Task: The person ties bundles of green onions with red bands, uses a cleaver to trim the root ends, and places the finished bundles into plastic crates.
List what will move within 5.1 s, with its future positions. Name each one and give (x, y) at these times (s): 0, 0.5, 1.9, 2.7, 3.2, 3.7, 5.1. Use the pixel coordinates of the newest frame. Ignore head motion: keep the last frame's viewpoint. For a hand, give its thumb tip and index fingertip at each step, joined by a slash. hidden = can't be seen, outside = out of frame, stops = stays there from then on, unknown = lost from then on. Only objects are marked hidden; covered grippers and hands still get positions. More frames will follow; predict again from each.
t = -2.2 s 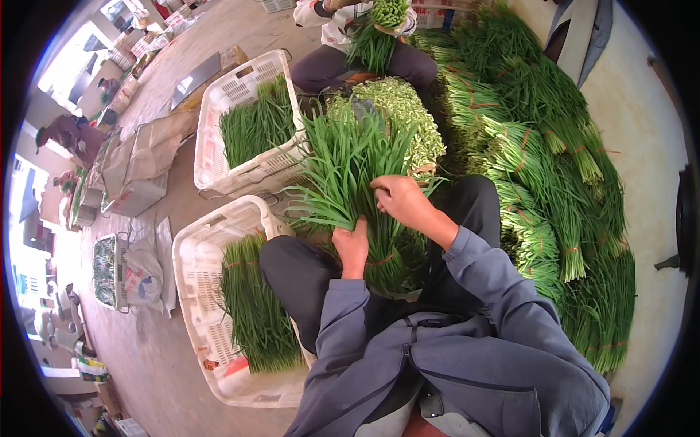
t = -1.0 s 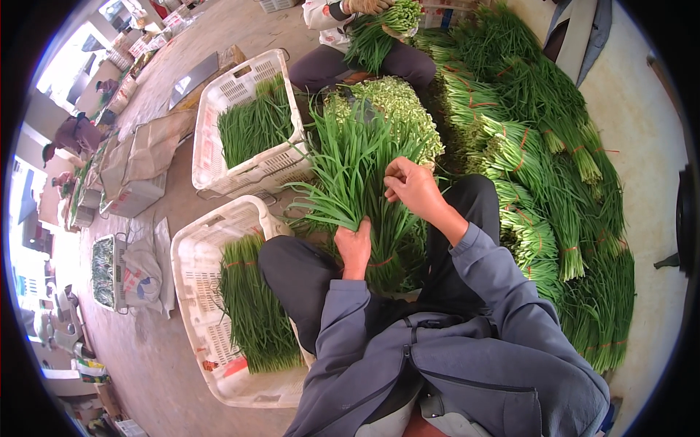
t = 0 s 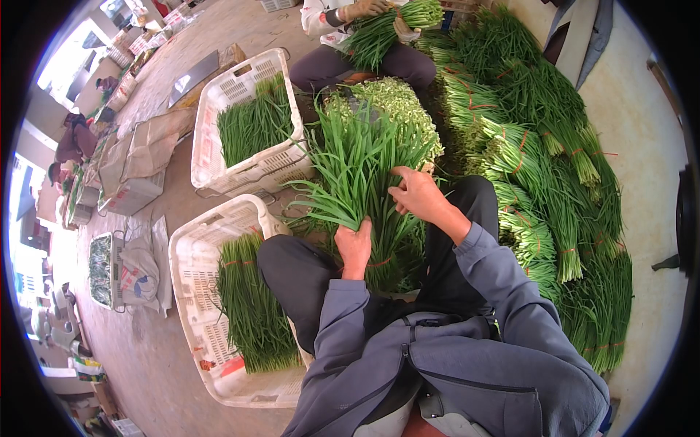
green onion bundle with red band: (364, 200) (364, 201) (375, 207) (353, 202) (353, 199) (343, 202) (347, 199)
left hand: (365, 217)/(362, 216) (365, 218)/(362, 215) (374, 218)/(364, 214) (341, 209)/(345, 202) (343, 209)/(337, 201) (323, 208)/(330, 200) (334, 212)/(332, 205)
right hand: (391, 190)/(392, 176) (392, 175)/(393, 182) (335, 185)/(334, 184) (374, 234)/(379, 203) (378, 193)/(380, 189) (372, 215)/(377, 189) (365, 186)/(388, 162)

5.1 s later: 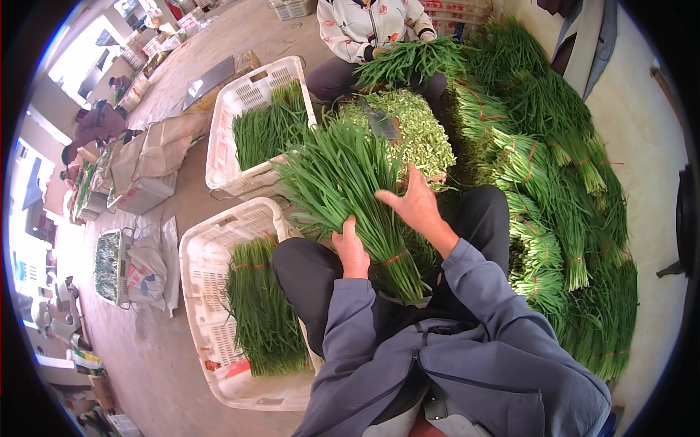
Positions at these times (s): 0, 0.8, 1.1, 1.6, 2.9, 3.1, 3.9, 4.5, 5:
green onion bundle with red band: (361, 205) (372, 209) (362, 204) (350, 210) (309, 203) (323, 187) (345, 207) (370, 195) (366, 195)
left hand: (348, 218)/(346, 211) (362, 217)/(361, 212) (349, 214)/(347, 208) (337, 217)/(334, 210) (307, 220)/(308, 211) (314, 210)/(319, 201) (344, 212)/(342, 206) (356, 207)/(353, 198) (358, 209)/(357, 206)
right hand: (380, 193)/(401, 169) (383, 160)/(386, 159) (412, 233)/(411, 220) (401, 269)/(407, 274) (375, 215)/(367, 201) (368, 214)/(354, 199) (364, 225)/(361, 196) (385, 199)/(393, 178) (366, 177)/(359, 170)

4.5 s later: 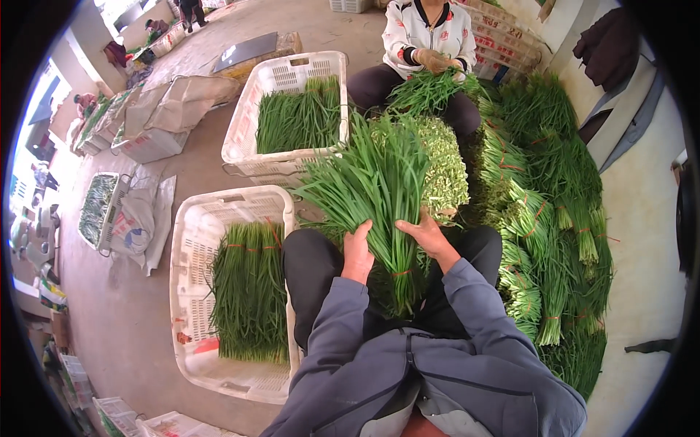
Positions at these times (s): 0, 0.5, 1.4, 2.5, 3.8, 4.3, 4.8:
green onion bundle with red band: (385, 213) (382, 212) (371, 211) (377, 218) (365, 215) (353, 215) (352, 214)
left hand: (369, 220)/(367, 211) (371, 223)/(369, 219) (344, 212)/(363, 204) (364, 218)/(363, 213) (343, 211)/(350, 205) (334, 213)/(340, 208) (337, 214)/(342, 208)
right hand: (399, 221)/(410, 202) (389, 196)/(385, 188) (385, 234)/(389, 215) (394, 213)/(403, 197) (413, 222)/(421, 213) (379, 237)/(382, 233) (374, 237)/(376, 228)

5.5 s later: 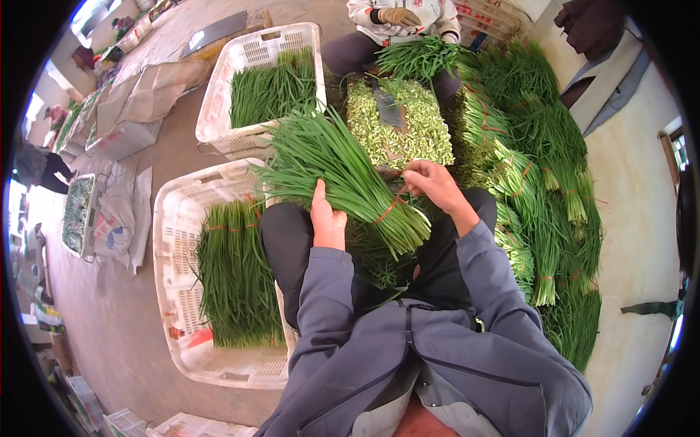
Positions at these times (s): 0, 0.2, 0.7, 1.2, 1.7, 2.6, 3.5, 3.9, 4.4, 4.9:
green onion bundle with red band: (345, 178) (346, 177) (342, 187) (347, 180) (359, 178) (377, 176) (383, 184) stops
left hand: (318, 179)/(325, 172) (314, 176)/(331, 165) (347, 188)/(345, 178) (353, 191)/(347, 179) (375, 198)/(361, 185) (385, 205)/(370, 189) stops
right hand: (400, 187)/(396, 183) (370, 213)/(365, 197) (354, 232)/(368, 194) (376, 182)/(402, 151) (333, 141)/(326, 129) (327, 120)/(333, 120) (352, 148)/(348, 145) (355, 143)/(355, 134) (368, 123)/(369, 126) (384, 150)/(380, 147)

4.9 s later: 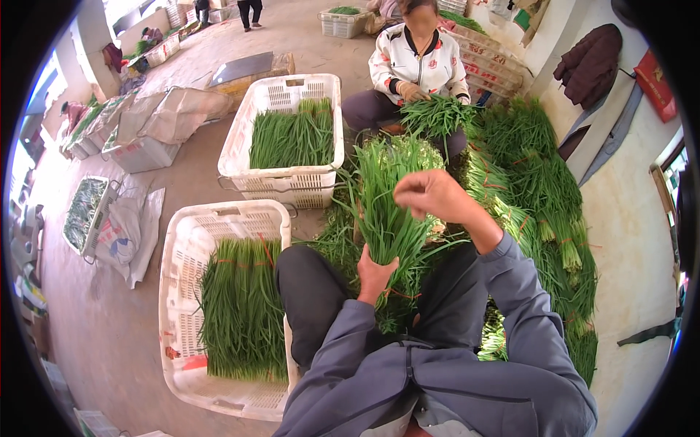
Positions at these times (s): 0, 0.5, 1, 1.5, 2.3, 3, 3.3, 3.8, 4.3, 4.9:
green onion bundle with red band: (392, 235) (395, 238) (386, 231) (387, 236) (391, 237) (392, 236) (387, 233) (359, 232) (362, 239) (368, 241)
left hand: (395, 257)/(378, 242) (396, 257)/(381, 242) (390, 255)/(378, 241) (389, 260)/(380, 245) (396, 263)/(385, 245) (395, 262)/(383, 245) (396, 260)/(384, 244) (361, 239)/(361, 227) (351, 239)/(362, 231) (352, 240)/(365, 231)
right hand: (400, 206)/(396, 202) (388, 190)/(388, 187) (434, 258)/(433, 255) (418, 190)/(412, 177) (432, 137)/(428, 149) (396, 158)/(392, 161) (414, 150)/(412, 155) (427, 282)/(423, 265) (372, 262)/(376, 231) (391, 234)/(391, 233)

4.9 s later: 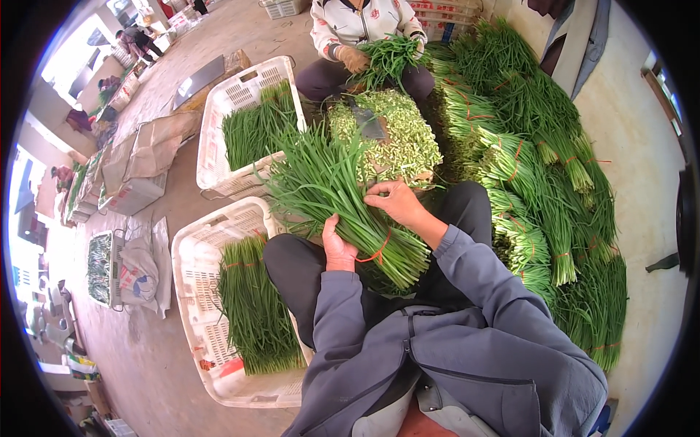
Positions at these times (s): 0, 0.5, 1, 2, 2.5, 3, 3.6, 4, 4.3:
green onion bundle with red band: (347, 210) (339, 214) (335, 214) (338, 192) (225, 310) (286, 322) (256, 336) (234, 353) (229, 355)
left hand: (332, 213)/(344, 200) (320, 214)/(331, 200) (339, 211)/(347, 200) (330, 209)/(310, 182) (241, 325)/(202, 298) (289, 336)/(251, 302) (264, 344)/(247, 328) (235, 355)/(226, 351) (232, 358)/(224, 355)
right hand: (364, 198)/(367, 196) (395, 192)/(391, 189) (418, 172)/(420, 172) (356, 189)/(346, 185) (234, 282)/(227, 278) (287, 315)/(288, 312) (272, 284)/(270, 276) (245, 269)/(240, 269) (245, 280)/(239, 281)

